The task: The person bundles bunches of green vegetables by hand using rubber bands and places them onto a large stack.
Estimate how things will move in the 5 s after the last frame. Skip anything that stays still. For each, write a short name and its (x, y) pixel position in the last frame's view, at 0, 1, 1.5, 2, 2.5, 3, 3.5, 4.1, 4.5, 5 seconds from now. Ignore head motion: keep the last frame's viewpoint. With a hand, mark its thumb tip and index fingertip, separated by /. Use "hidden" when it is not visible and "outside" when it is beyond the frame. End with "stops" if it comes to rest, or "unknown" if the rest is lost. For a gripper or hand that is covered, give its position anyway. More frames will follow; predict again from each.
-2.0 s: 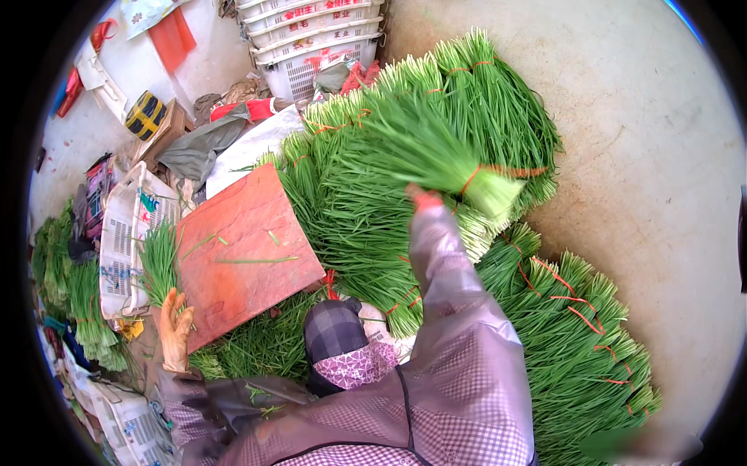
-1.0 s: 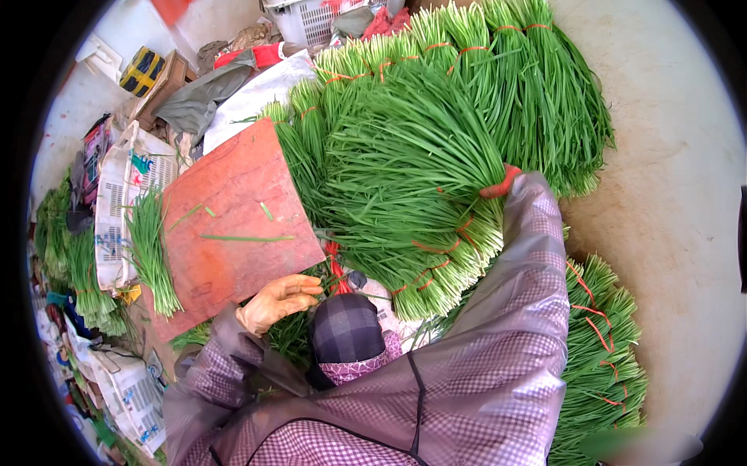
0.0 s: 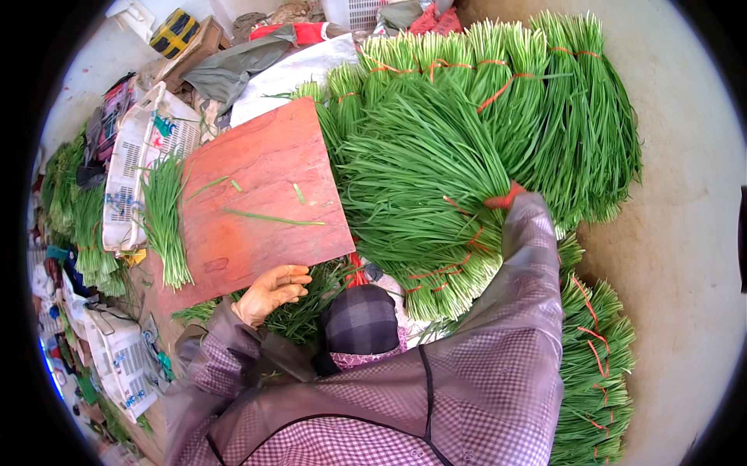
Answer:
tied bundle of green chives: (449, 157) (434, 159) (447, 156) stops
small loose bunch of chives: (165, 219) (165, 219) (165, 219) (165, 219) (156, 221) (142, 248) (88, 298) (165, 243) (164, 240) (162, 247)
left hand: (298, 293)/(303, 273) (227, 340)/(226, 319) (206, 348)/(207, 327) (166, 295)/(163, 283) (186, 255)/(179, 255) (167, 266)/(172, 251) (102, 306)/(102, 273) (186, 287)/(187, 274) (187, 286)/(188, 274) (189, 281)/(189, 274)
right hand: (487, 205)/(497, 186) (472, 179)/(488, 150) (391, 308)/(391, 302) (232, 221)/(229, 219) (178, 261)/(178, 257) (291, 216)/(287, 185) (313, 273)/(313, 282) (372, 284)/(372, 282) (371, 294)/(372, 293) (356, 264)/(345, 253)

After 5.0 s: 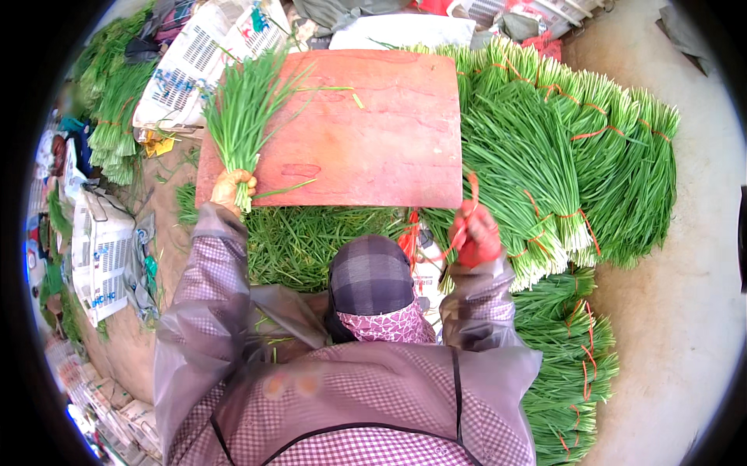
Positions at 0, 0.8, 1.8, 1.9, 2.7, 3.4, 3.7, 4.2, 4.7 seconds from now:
small loose bunch of chives: (243, 122) (252, 56) (336, 109) (336, 108) (333, 106) (328, 108) (331, 108) (333, 113) (332, 114)
red tie band: (469, 207) (383, 144) (377, 167) (377, 166) (402, 153) (403, 218) hidden hidden hidden
left hand: (247, 175)/(248, 168) (275, 114)/(283, 101) (344, 159)/(351, 152) (343, 161)/(351, 155) (342, 155)/(347, 155) (336, 158)/(342, 153) (330, 161)/(338, 157) stops
right hand: (472, 221)/(464, 207) (371, 145)/(375, 137) (398, 138)/(395, 135) (397, 138)/(394, 137) (358, 164)/(352, 166) (398, 230)/(395, 227) (406, 248)/(405, 243) (383, 234)/(385, 231) (392, 230)/(394, 231)

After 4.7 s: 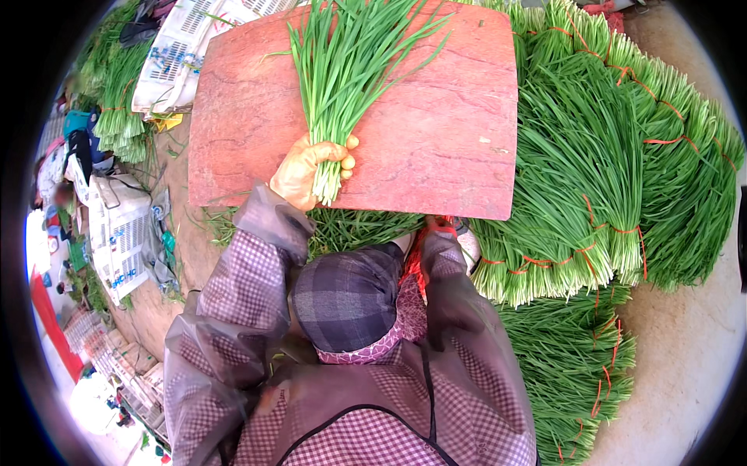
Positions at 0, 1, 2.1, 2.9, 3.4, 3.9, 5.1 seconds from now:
small loose bunch of chives: (341, 87) (251, 39) (361, 64) (355, 56) stops
red tie band: (441, 224) (442, 119) (423, 124) hidden hidden (284, 140) (284, 140)
left hand: (343, 153)/(354, 143) (249, 106)/(261, 85) (368, 135)/(360, 116) (203, 138)/(209, 138) (198, 238)/(206, 233) (250, 210)/(260, 211) (243, 217)/(253, 212)
right hand: (425, 210)/(428, 209) (380, 112)/(371, 106) (408, 124)/(413, 128) (316, 92)/(318, 93) (247, 242)/(248, 233) (248, 181)/(249, 162) (231, 208)/(248, 199)

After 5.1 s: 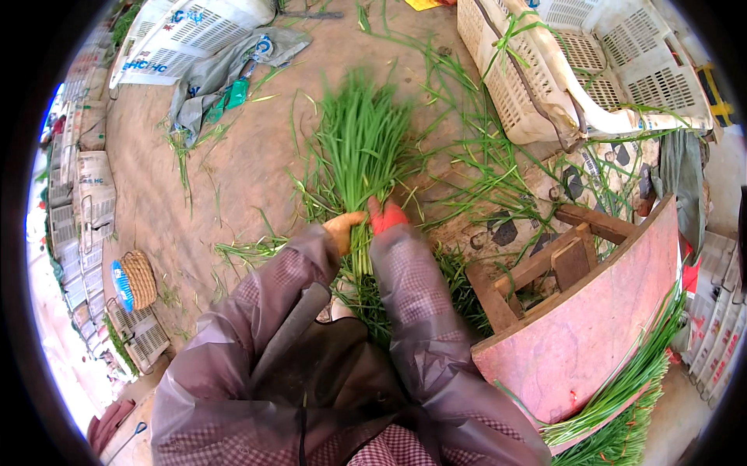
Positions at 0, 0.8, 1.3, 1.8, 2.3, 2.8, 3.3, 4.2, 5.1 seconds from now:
large loose bunch of chives: (362, 157) (356, 163) (387, 173) hidden hidden hidden outside (252, 393) (236, 452)
left hand: (363, 217)/(374, 218) (374, 256)/(376, 234) (363, 283)/(346, 226) outside unknown
right hand: (369, 200)/(385, 200) (355, 208)/(383, 166) (358, 230)/(378, 194) outside/(382, 428) outside/(629, 449) outside outside/(386, 449) (482, 377)/(480, 365) (471, 445)/(476, 425)

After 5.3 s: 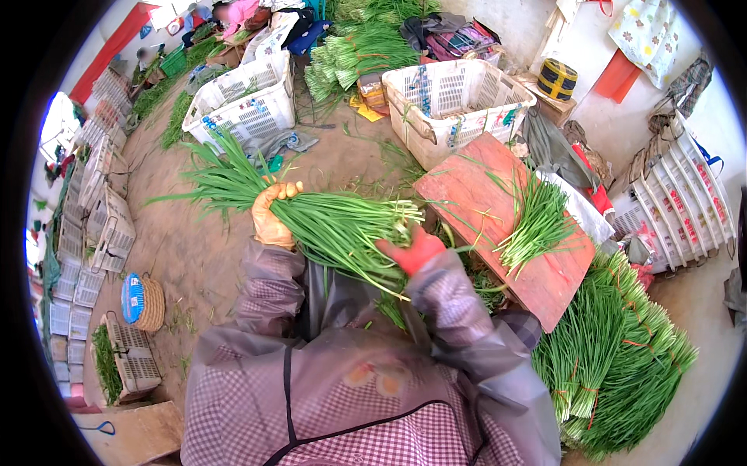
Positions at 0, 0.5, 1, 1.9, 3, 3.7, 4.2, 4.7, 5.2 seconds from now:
large loose bunch of chives: (313, 217) (312, 227) (314, 226) (312, 237) (315, 224) (321, 224) (321, 221) (321, 214) (323, 220)
left hand: (275, 186)/(275, 189) (273, 193)/(271, 183) (276, 190)/(274, 179) (260, 191)/(261, 183) (279, 183)/(280, 176) (290, 177)/(291, 180) (280, 190)/(281, 192) (280, 188)/(284, 190) (282, 196)/(285, 197)
right hand: (392, 243)/(411, 234) (405, 237)/(404, 231) (381, 270)/(376, 254) (439, 239)/(429, 240) (492, 280)/(481, 277) (380, 274)/(361, 253) (445, 290)/(437, 289) (381, 238)/(378, 242) (444, 244)/(435, 241)

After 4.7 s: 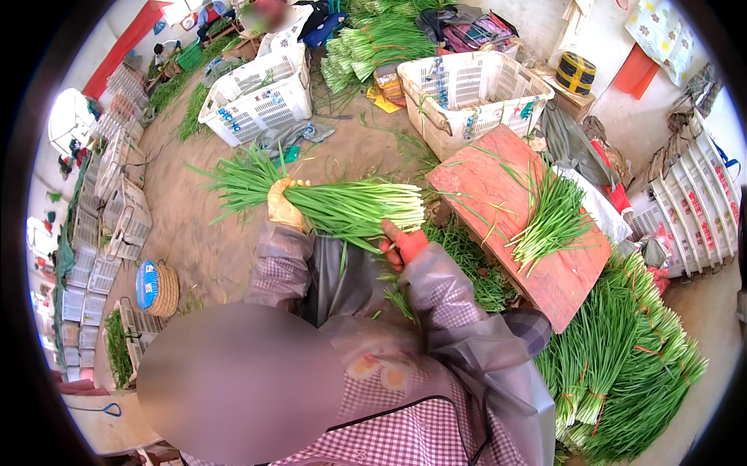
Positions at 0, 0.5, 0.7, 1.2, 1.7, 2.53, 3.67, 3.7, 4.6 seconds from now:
large loose bunch of chives: (327, 206) (329, 212) (331, 208) (320, 217) (315, 221) (306, 222) (307, 235) (306, 236) (295, 235)
left hand: (286, 181)/(290, 182) (288, 188)/(291, 190) (291, 185)/(294, 187) (272, 187)/(273, 191) (268, 185)/(268, 178) (265, 186)/(265, 178) (265, 204)/(266, 192) (263, 203)/(264, 191) (252, 210)/(251, 198)
right hand: (383, 230)/(381, 234) (448, 236)/(439, 234) (405, 247)/(410, 237) (436, 244)/(431, 233) (417, 273)/(409, 269) (369, 267)/(359, 247) (417, 278)/(410, 280) (426, 281)/(420, 283) (405, 265)/(396, 254)

